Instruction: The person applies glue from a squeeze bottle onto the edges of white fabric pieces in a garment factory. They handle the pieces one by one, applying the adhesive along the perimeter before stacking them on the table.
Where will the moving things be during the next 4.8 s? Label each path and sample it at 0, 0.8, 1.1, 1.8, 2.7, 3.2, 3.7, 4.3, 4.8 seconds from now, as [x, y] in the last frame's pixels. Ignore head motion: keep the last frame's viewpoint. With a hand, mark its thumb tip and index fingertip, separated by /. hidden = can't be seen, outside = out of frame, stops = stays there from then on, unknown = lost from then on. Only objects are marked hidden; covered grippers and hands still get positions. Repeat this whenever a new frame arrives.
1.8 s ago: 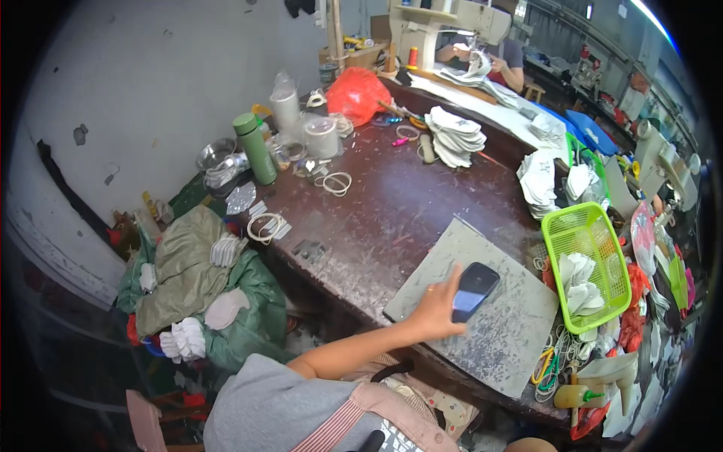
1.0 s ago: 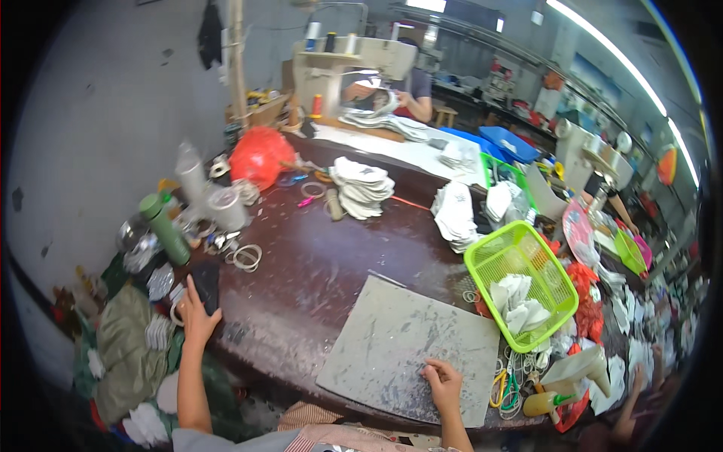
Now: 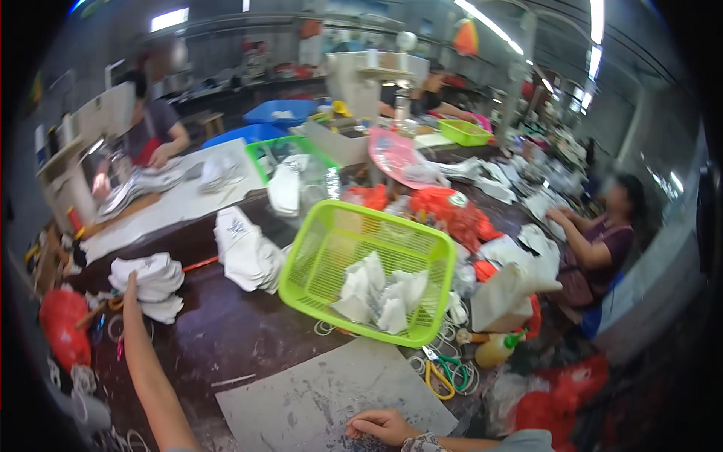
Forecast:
stack of white star-decorated fabric pieces: [150, 282] outside [336, 449] outside outside [363, 443] outside [403, 435] [373, 442]
left hand: [125, 273]/[139, 281] [261, 435]/[274, 409] [307, 439]/[292, 414] outside/[327, 427] outside/[297, 432] [308, 449]/[292, 428] outside/[296, 428] outside/[297, 430] outside/[294, 437]
right hand: [358, 424]/[348, 424] outside/[322, 422] [359, 443]/[349, 420] [432, 432]/[431, 431] [394, 432]/[389, 395] [377, 429]/[364, 404] outside/[370, 417] [406, 443]/[388, 421] outside/[327, 451]

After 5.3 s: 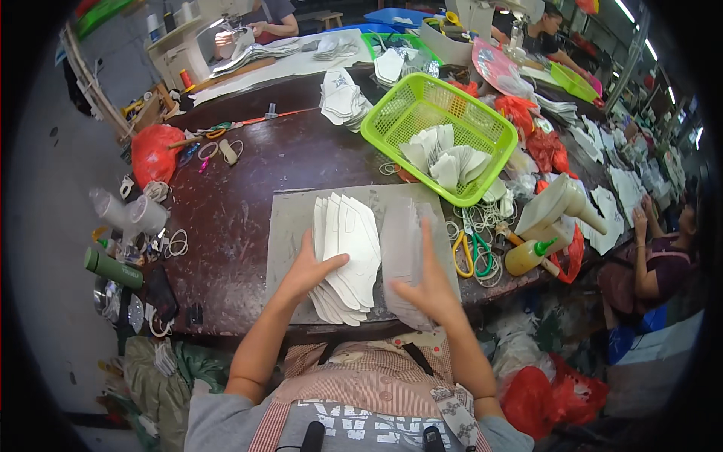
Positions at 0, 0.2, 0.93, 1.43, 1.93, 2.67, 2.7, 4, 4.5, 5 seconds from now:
stack of white star-decorated fabric pieces: [409, 260] [382, 236] [345, 167] [372, 166] stops
stack of plain white fabric pieces: [345, 257] [337, 252] [273, 255] [285, 249] [266, 238] [288, 234] [290, 233] [285, 240] stops
glue squeeze bottle with green nozzle: [525, 257] [525, 257] [525, 257] [525, 257] [525, 257] [525, 257] [525, 257] [389, 288] [386, 280] [384, 286]
left hand: [344, 259]/[319, 224] [334, 257]/[311, 228] [272, 265]/[258, 256] [272, 247]/[260, 242] [265, 255]/[250, 250] [288, 221]/[286, 201] [288, 220]/[285, 202] [375, 286]/[372, 278] [359, 276]/[354, 257] [340, 267]/[343, 262]
right hand: [402, 280]/[431, 220] [395, 280]/[405, 220] [387, 208]/[366, 172] [390, 175]/[367, 149] [312, 251]/[328, 227] [463, 254]/[445, 233] [497, 261]/[468, 243] [412, 281]/[374, 282] [403, 275]/[371, 278] [399, 278]/[368, 280]

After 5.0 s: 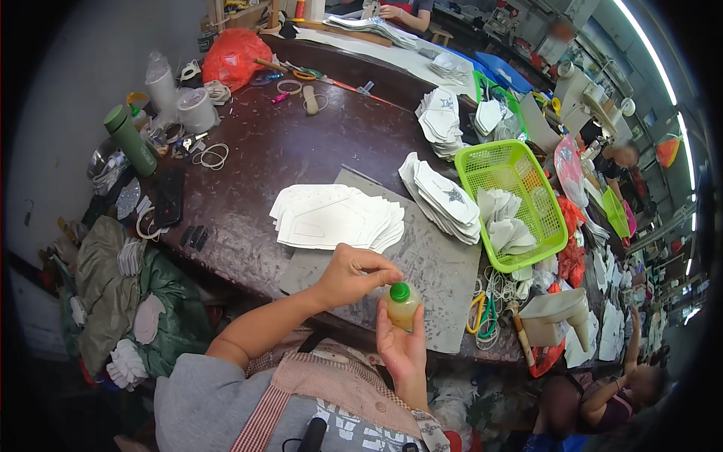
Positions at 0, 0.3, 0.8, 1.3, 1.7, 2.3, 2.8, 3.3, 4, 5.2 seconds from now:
glue squeeze bottle with green nozzle: [402, 306] [410, 297] [428, 298] [442, 299] [410, 300] [379, 291] [379, 293] [378, 293] [379, 295] [420, 300]
left hand: [397, 276]/[399, 273] [399, 265]/[405, 259] [407, 272]/[412, 264] [410, 270]/[418, 264] [414, 300]/[431, 283] [388, 288]/[395, 270] [390, 287]/[397, 274] [389, 286]/[396, 274] [389, 289]/[396, 277] [402, 290]/[405, 276]
right hand: [425, 307]/[395, 295] [430, 302]/[407, 286] [445, 307]/[421, 285] [456, 310]/[438, 286] [435, 302]/[401, 291] [392, 288]/[407, 275] [393, 283]/[404, 283] [392, 282]/[403, 282] [387, 288]/[403, 288] [411, 281]/[413, 279]

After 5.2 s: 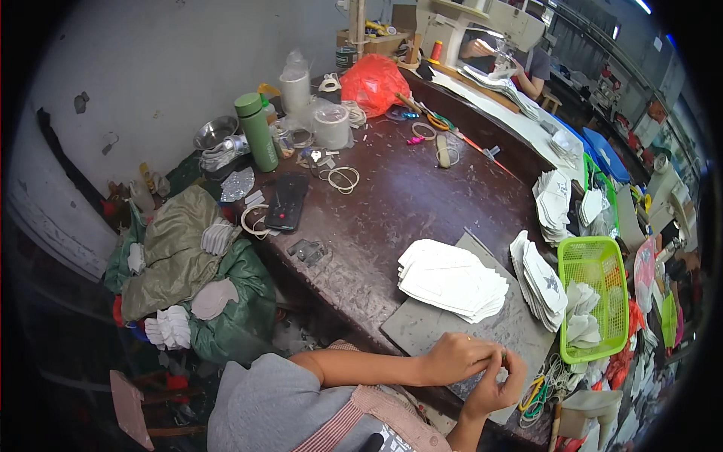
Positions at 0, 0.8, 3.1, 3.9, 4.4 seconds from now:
glue squeeze bottle with green nozzle: [497, 371] [487, 362] [458, 355] [535, 389] [541, 412]
single white fabric piece: hidden hidden hidden [449, 280] [441, 350]
left hand: [492, 360]/[498, 349] [490, 365]/[497, 351] [260, 446]/outside [470, 288]/[478, 272] [452, 351]/[469, 344]
right hand: [504, 355]/[506, 354] [500, 359]/[502, 357] [476, 387]/[427, 358] [532, 414]/[550, 384] [532, 434]/[562, 411]

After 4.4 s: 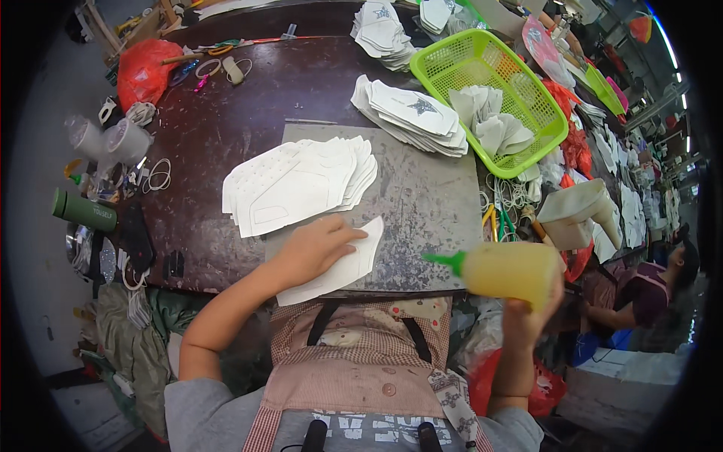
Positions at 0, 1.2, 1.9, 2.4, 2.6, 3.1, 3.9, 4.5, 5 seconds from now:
glue squeeze bottle with green nozzle: [504, 270] [458, 219] [439, 248] [486, 232] [459, 224] [442, 214] [443, 216] stops
single white fabric piece: [333, 263] [329, 265] [314, 263] [323, 262] [323, 262] [323, 263] [323, 265] hidden hidden
left hand: [352, 254]/[364, 234] [348, 266]/[361, 247] [419, 290]/[428, 214] [345, 269]/[344, 232] [350, 266]/[347, 235] stops
right hand: [511, 304]/[539, 247] [495, 223]/[470, 197] [435, 275]/[451, 214] [507, 251]/[506, 208] [469, 234]/[474, 208] [457, 210]/[453, 204] [457, 215]/[456, 206] [455, 212]/[453, 205] [457, 215]/[455, 211]

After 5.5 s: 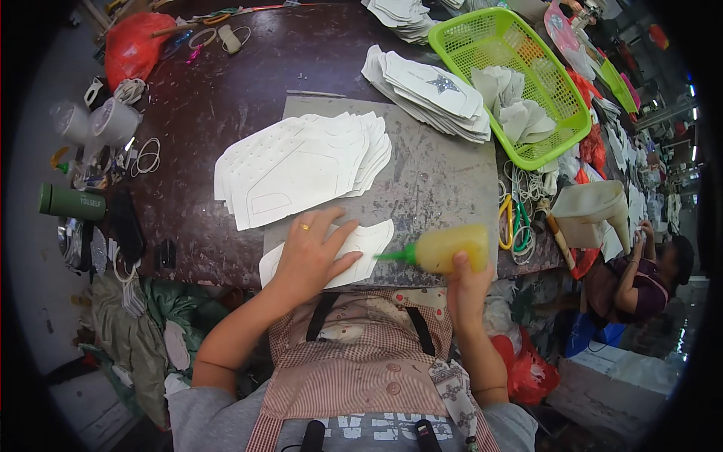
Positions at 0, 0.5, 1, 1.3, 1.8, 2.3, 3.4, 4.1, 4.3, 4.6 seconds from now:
glue squeeze bottle with green nozzle: [447, 250] [449, 250] [465, 245] [506, 208] [504, 215] [490, 201] [449, 194] [453, 214] [438, 235] [434, 245]
single white fabric piece: hidden [328, 255] [321, 265] [208, 151] [254, 65] [242, 57] stops
single white fabric piece: hidden hidden hidden hidden hidden [289, 161] [326, 258] stops
right hand: [461, 250]/[464, 234] [457, 256]/[459, 239] [490, 238]/[469, 227] [526, 218]/[508, 197] [523, 224]/[505, 204] [512, 211]/[495, 189] [461, 188]/[458, 183] [466, 210]/[464, 203] [451, 232]/[452, 221] [446, 242]/[448, 230]

